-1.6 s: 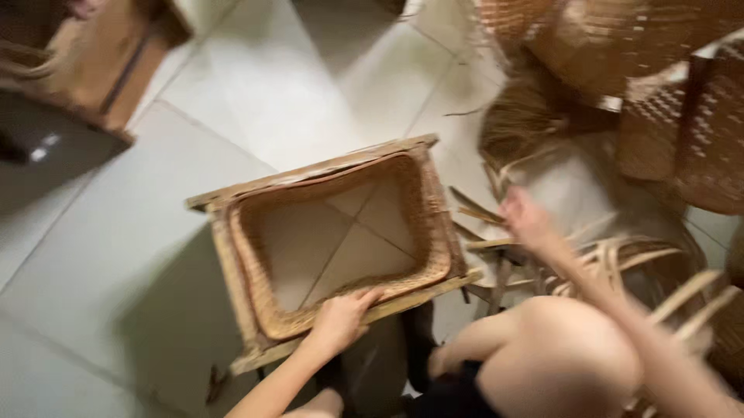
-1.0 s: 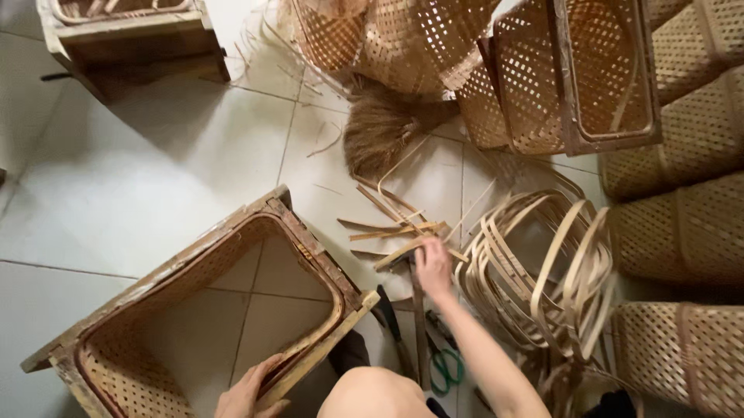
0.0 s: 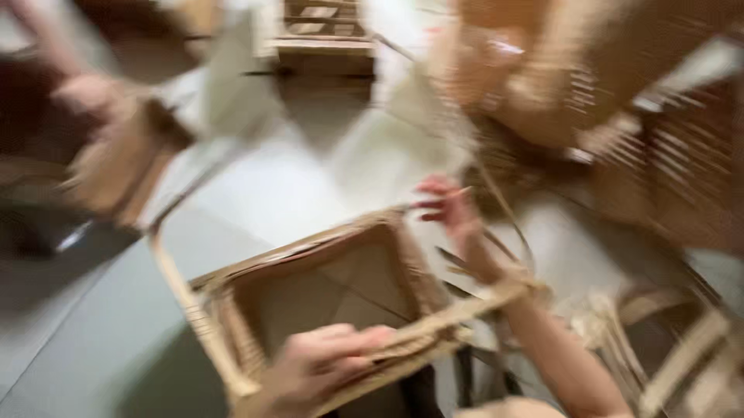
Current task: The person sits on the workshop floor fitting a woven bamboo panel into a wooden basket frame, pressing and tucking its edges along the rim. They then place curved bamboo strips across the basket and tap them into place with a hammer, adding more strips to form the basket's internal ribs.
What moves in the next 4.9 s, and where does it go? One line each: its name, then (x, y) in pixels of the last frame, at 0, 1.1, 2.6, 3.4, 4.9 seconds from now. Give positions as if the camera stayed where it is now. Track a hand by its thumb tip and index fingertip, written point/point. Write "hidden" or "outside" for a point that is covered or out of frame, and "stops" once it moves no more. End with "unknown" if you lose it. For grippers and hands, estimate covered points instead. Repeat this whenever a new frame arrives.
bamboo strip hoop: (349, 337) (328, 305) (326, 307) (329, 312) (340, 323)
left hand: (350, 367)/(364, 342) (360, 357)/(363, 348) (315, 285)/(314, 271) (316, 284)/(320, 286) (294, 398)/(295, 380)
right hand: (449, 206)/(424, 184) (350, 241)/(358, 239) (404, 246)/(386, 231) (405, 287)/(398, 266) (355, 327)/(337, 321)

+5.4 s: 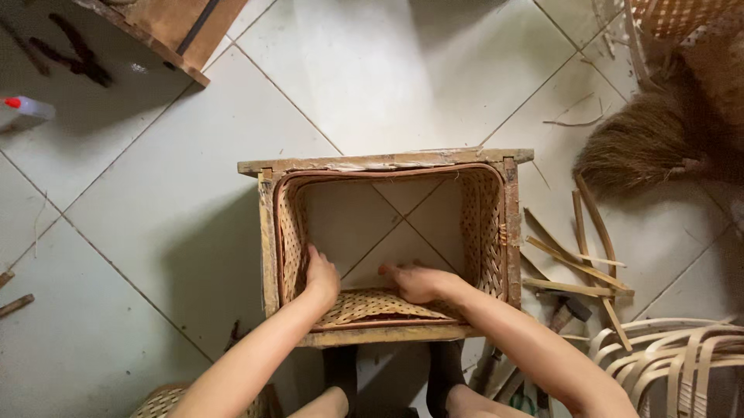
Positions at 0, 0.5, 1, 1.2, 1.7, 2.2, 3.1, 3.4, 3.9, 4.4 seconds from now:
bamboo strip hoop: hidden hidden hidden hidden hidden hidden outside outside outside (569, 220)
left hand: (321, 295)/(325, 275) (328, 285)/(325, 274) (354, 293)/(374, 291) (354, 300)/(375, 298) (365, 181)/(371, 159) (367, 178)/(373, 168) (348, 263)/(356, 249) (348, 267)/(359, 259) (399, 312)/(428, 300) (394, 242)/(400, 234)
right hand: (396, 290)/(373, 267) (383, 270)/(379, 265) (416, 288)/(383, 288) (413, 296)/(385, 297) (394, 188)/(391, 160) (408, 164)/(391, 133) outside outside outside (465, 299)/(474, 255)

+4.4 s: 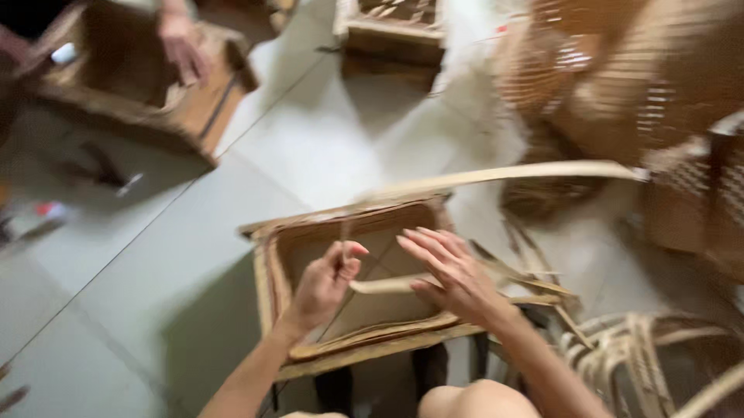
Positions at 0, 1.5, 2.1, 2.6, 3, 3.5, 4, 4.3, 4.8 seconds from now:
wooden frame with woven bamboo basket: (372, 284) (372, 284) (372, 284) (372, 284) (372, 284) (372, 284) (372, 284) (372, 284) (353, 282)
bamboo strip hoop: (465, 221) (373, 261) (368, 270) (362, 260) (363, 269) (364, 271) (362, 272) (362, 273) (364, 267)
left hand: (357, 261)/(362, 257) (326, 373)/(307, 343) (326, 375)/(304, 355) (327, 373)/(305, 354) (325, 376)/(306, 355) (325, 375)/(306, 354) (325, 378)/(305, 358) (327, 374)/(305, 354) (334, 357)/(311, 340)
right hand: (412, 288)/(407, 251) (363, 341)/(349, 336) (391, 295)/(379, 280) (440, 210)/(446, 209) (441, 228)/(449, 221) (438, 253)/(442, 250) (467, 330)/(448, 307) (463, 328)/(449, 313) (455, 322)/(447, 306)

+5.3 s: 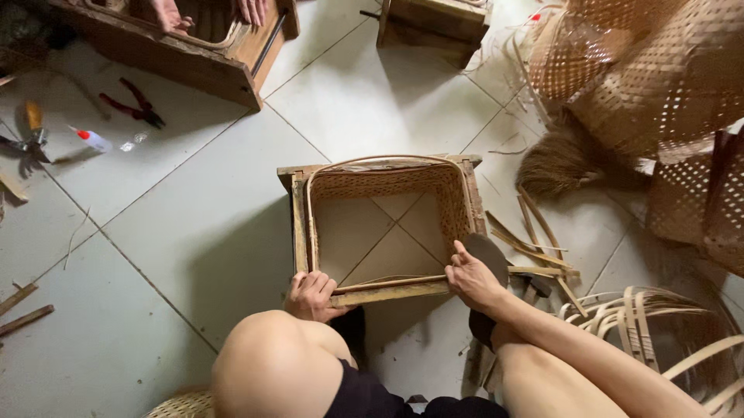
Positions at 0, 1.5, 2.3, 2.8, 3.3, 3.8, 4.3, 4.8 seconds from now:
bamboo strip hoop: (389, 223) (396, 223) (395, 232) (395, 233) (397, 230) (387, 236) (389, 237) (381, 240)
left hand: (354, 303)/(332, 289) (339, 307)/(332, 293) (306, 223)/(298, 224) (313, 209)/(294, 211) (315, 209)/(299, 205) (380, 189)/(386, 181) (389, 184)/(394, 183) (393, 208)/(392, 209)
right hand: (456, 280)/(463, 275) (310, 236)/(319, 224) (386, 184)/(375, 178) (381, 203)/(380, 199) (375, 192)/(375, 189) (428, 192)/(427, 178) (473, 221)/(481, 208) (466, 217)/(475, 203)

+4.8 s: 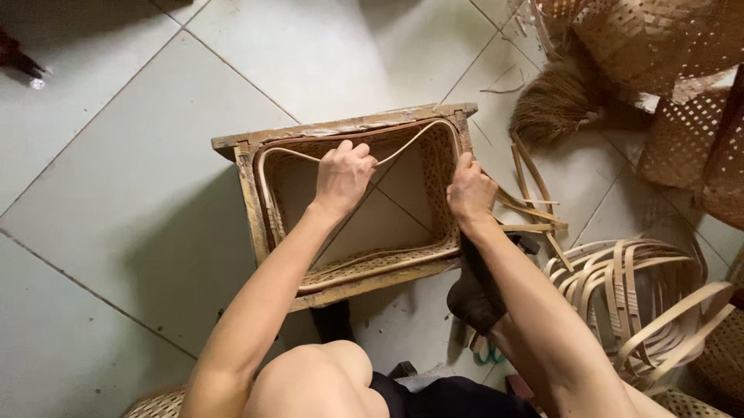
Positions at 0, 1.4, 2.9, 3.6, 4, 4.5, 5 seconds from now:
wooden frame with woven bamboo basket: (355, 203) (355, 203) (355, 203) (355, 203) (355, 203) (355, 203) (322, 130)
bamboo strip hoop: (358, 207) (364, 208) (372, 211) (360, 217) (352, 219) (335, 221) (301, 132)
left hand: (371, 168)/(369, 169) (371, 157)/(366, 116) (396, 153)/(369, 127) (406, 269)/(402, 262) (402, 270)/(394, 262) (373, 304)/(398, 256) (304, 236)/(339, 190)
right hand: (455, 173)/(466, 157) (472, 257)/(457, 236) (364, 281)/(374, 268) (470, 258)/(473, 254) (466, 263)/(465, 256) (499, 199)/(496, 183) (541, 249)/(553, 245)

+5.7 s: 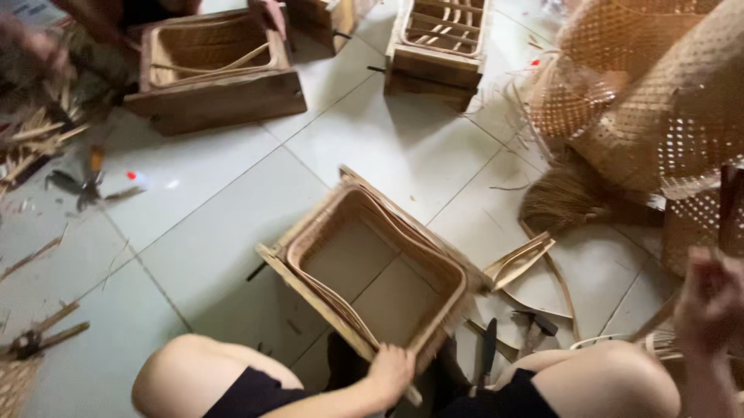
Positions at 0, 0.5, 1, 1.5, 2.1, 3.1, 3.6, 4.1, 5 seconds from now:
wooden frame with woven bamboo basket: (372, 279) (360, 287) stops
short bamboo stick: (663, 316) (416, 249) (411, 245) (400, 246) (392, 257) (383, 245) stops
short bamboo stick: (558, 279) (558, 279) (558, 279) (558, 279) (558, 279) (555, 280) (583, 248) (395, 246) (389, 266)
left hand: (405, 369)/(403, 355) (453, 301)/(450, 275) (451, 298)/(457, 295) (445, 297)/(446, 295) (439, 296)/(430, 295) (443, 372)/(441, 360) (441, 363)/(436, 342) (439, 315)/(442, 311) (435, 317)/(432, 317)
right hand: (686, 267)/(686, 265) (398, 186)/(401, 184) (397, 195)/(401, 196) (367, 201)/(374, 190) (354, 221)/(351, 211) (535, 256)/(543, 246) (567, 208)/(576, 191) (392, 224)/(393, 226) (364, 220)/(374, 225)

